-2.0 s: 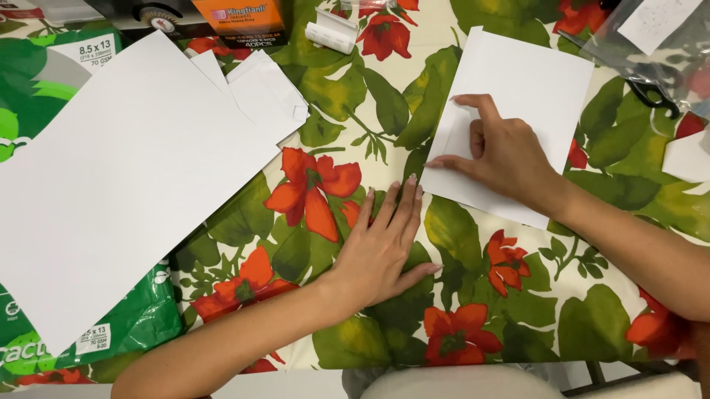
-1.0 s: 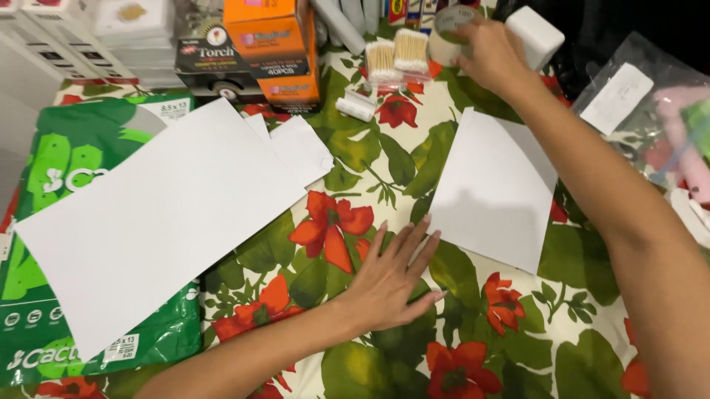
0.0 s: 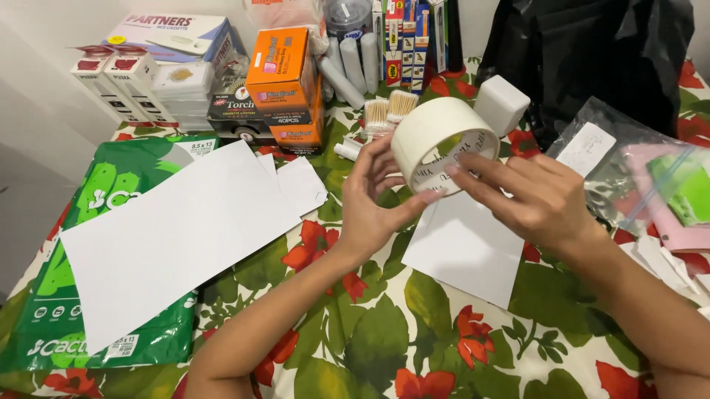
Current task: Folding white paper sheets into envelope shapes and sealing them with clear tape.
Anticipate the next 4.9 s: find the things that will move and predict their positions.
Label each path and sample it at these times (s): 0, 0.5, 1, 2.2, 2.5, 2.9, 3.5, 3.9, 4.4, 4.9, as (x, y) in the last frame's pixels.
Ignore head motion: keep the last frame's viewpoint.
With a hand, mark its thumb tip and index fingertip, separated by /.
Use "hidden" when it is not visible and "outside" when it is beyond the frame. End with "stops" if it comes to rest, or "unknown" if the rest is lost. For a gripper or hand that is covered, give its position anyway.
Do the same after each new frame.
roll of clear tape: (446, 147) (437, 162) (445, 182) (444, 201) (448, 196) (423, 182) (406, 182) (405, 183) (415, 188) (417, 189)
left hand: (438, 199)/(400, 134) (442, 210)/(401, 162) (453, 225)/(433, 181) (452, 244)/(447, 194) (452, 242)/(439, 184) (447, 219)/(401, 186) (442, 212)/(406, 188) (447, 209)/(413, 192) (439, 222)/(416, 186) (429, 216)/(410, 182)
right hand: (478, 165)/(454, 168) (468, 189)/(467, 193) (488, 203)/(484, 156) (475, 223)/(472, 186) (472, 216)/(469, 169) (444, 188)/(447, 173) (434, 186)/(434, 174) (448, 177)/(449, 170) (443, 193)/(460, 194) (437, 199)/(453, 205)

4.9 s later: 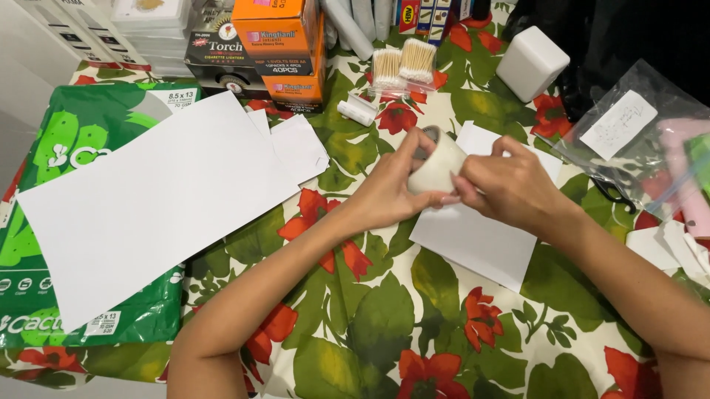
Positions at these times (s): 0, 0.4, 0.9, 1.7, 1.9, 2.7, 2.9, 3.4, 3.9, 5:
roll of clear tape: (437, 164) (426, 144) (431, 156) (426, 157) (426, 155) (427, 161) (426, 155) (434, 161) (425, 160) (422, 161)
left hand: (451, 197)/(432, 156) (459, 187)/(424, 167) (465, 196)/(432, 194) (462, 197)/(433, 199) (458, 195)/(430, 193) (463, 199)/(433, 200) (461, 194)/(430, 187) (475, 209)/(434, 204) (464, 197)/(434, 200) (461, 192)/(441, 194)
right hand: (459, 176)/(474, 183) (478, 160)/(492, 137) (480, 170)/(500, 166) (478, 173)/(487, 170) (466, 182)/(481, 175) (476, 167)/(476, 166) (476, 184)/(483, 169) (488, 179)/(510, 163) (476, 172)/(490, 161) (471, 181)/(489, 166)

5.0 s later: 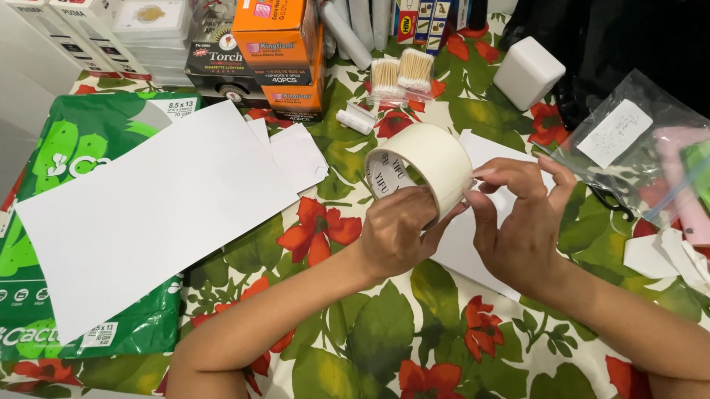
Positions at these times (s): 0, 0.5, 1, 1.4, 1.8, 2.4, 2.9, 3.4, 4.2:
roll of clear tape: (419, 172) (412, 175) (419, 170) (435, 177) (434, 175) (429, 162) (435, 173) stops
left hand: (458, 202)/(438, 205) (454, 202)/(430, 216) (456, 201)/(431, 215) (473, 222)/(433, 202) (474, 223)/(436, 189) (470, 210)/(429, 181) (481, 221)/(437, 218) (479, 222)/(437, 222) (475, 218)/(435, 210)
right hand: (468, 192)/(485, 177) (457, 186)/(471, 172) (462, 198)/(477, 185) (481, 195)/(500, 177) (476, 187)/(494, 189) (486, 183)/(507, 161) (489, 187)/(513, 181) (491, 185)/(507, 180) (472, 199)/(476, 169)

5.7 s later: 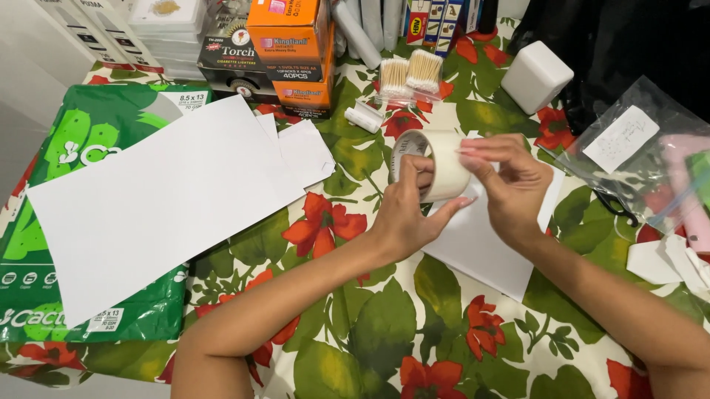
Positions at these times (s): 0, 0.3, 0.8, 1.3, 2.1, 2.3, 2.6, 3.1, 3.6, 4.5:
roll of clear tape: (429, 165) (450, 166) (440, 163) (458, 177) (464, 181) (462, 180) (470, 187) (455, 186) (480, 201) (465, 192)
left hand: (468, 204)/(436, 174) (469, 204)/(452, 190) (463, 200)/(435, 207) (463, 217)/(460, 202) (472, 218)/(465, 213) (474, 220)/(466, 205) (476, 227)/(473, 221) (462, 202)/(467, 198) (491, 239)/(498, 236) (475, 207)/(476, 216)
right hand: (464, 157)/(469, 152) (469, 157)/(477, 155) (465, 155)/(522, 80) (478, 161)/(519, 150) (502, 158)/(550, 165) (479, 170)/(548, 108) (487, 171)/(567, 144) (496, 188)/(511, 188) (518, 145)/(626, 102) (490, 142)/(605, 78)

